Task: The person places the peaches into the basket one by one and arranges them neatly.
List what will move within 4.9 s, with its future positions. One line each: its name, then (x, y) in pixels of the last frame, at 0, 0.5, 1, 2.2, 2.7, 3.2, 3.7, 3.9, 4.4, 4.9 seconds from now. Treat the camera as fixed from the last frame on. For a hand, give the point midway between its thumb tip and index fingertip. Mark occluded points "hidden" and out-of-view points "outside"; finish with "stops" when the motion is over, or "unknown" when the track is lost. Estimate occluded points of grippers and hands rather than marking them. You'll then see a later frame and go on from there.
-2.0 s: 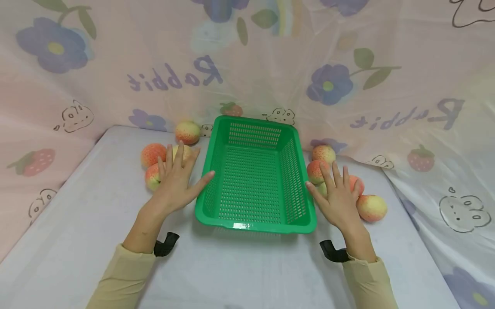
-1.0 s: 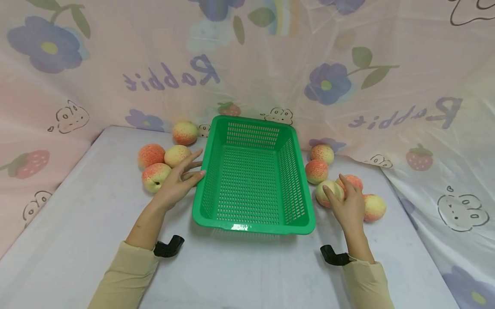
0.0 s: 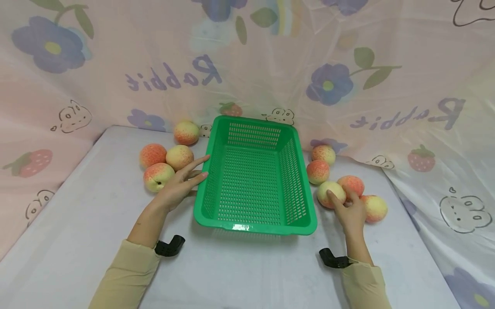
pale yellow peach: (330, 194) (331, 194) (332, 187) (317, 145) (297, 133) (282, 132) (270, 138) (268, 141) (264, 149) (265, 151)
right hand: (340, 190) (340, 191) (340, 183) (324, 139) (304, 126) (288, 125) (277, 132) (275, 134) (269, 143) (272, 144)

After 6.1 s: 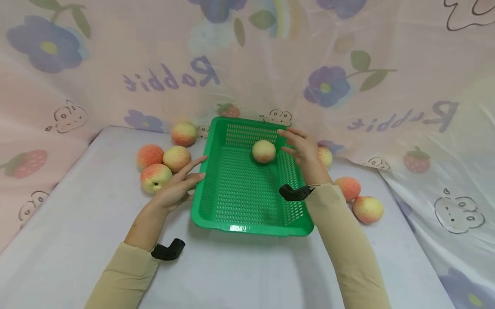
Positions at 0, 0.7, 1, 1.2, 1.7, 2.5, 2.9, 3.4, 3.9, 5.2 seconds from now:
red peach: (315, 173) (315, 173) (315, 173) (315, 173) (315, 173) (315, 173) (315, 173) (315, 173) (320, 166) (300, 134)
right hand: (286, 130) (315, 133) (323, 139) (325, 142) (328, 154) (324, 164) (322, 166) (322, 166) (328, 157) (306, 124)

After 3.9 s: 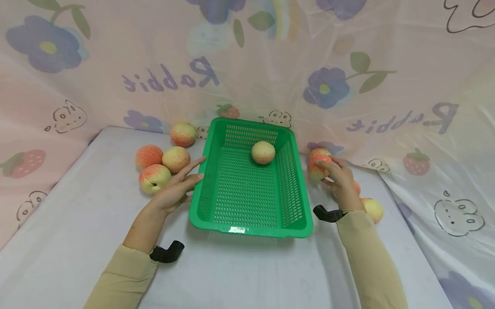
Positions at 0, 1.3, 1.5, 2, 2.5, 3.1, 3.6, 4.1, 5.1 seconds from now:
red peach: (319, 167) (299, 135) (293, 134) (277, 134) (261, 137) (247, 142) (236, 144) (231, 149) (228, 148)
right hand: (327, 158) (305, 125) (299, 124) (283, 125) (266, 128) (250, 133) (240, 135) (235, 141) (238, 135)

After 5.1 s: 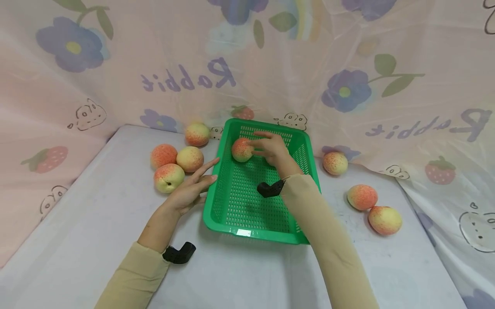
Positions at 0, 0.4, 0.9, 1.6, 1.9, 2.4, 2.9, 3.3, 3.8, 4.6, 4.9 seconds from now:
right hand: (253, 136) (269, 130) (291, 130) (323, 135) (331, 139) (341, 146) (343, 148) (344, 151) (344, 154) (343, 157) (343, 159)

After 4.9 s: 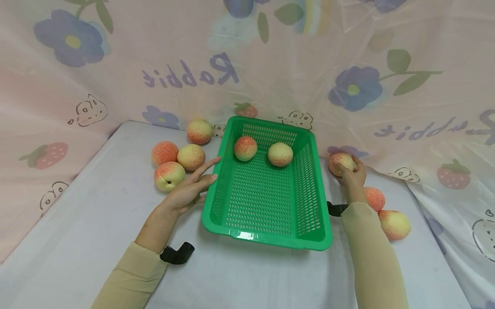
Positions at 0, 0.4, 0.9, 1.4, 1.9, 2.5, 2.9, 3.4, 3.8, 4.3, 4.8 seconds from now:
speckled yellow-pink peach: (341, 165) (341, 165) (345, 155) (348, 148) (341, 138) (322, 131) (308, 131) (291, 136) (277, 143) (264, 152) (249, 162)
right hand: (349, 160) (349, 159) (354, 151) (357, 141) (350, 131) (332, 123) (317, 124) (298, 130) (283, 136) (268, 146) (253, 156)

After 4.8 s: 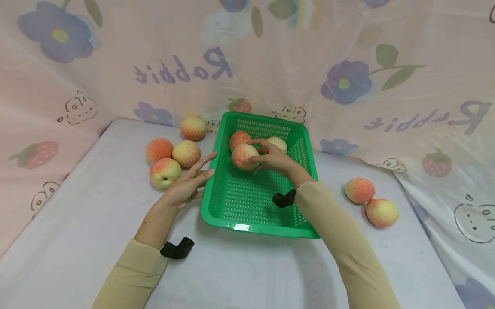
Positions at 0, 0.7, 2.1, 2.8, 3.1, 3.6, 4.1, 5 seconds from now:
right hand: (248, 151) (241, 158) (256, 151) (290, 138) (303, 138) (321, 143) (340, 153) (366, 165)

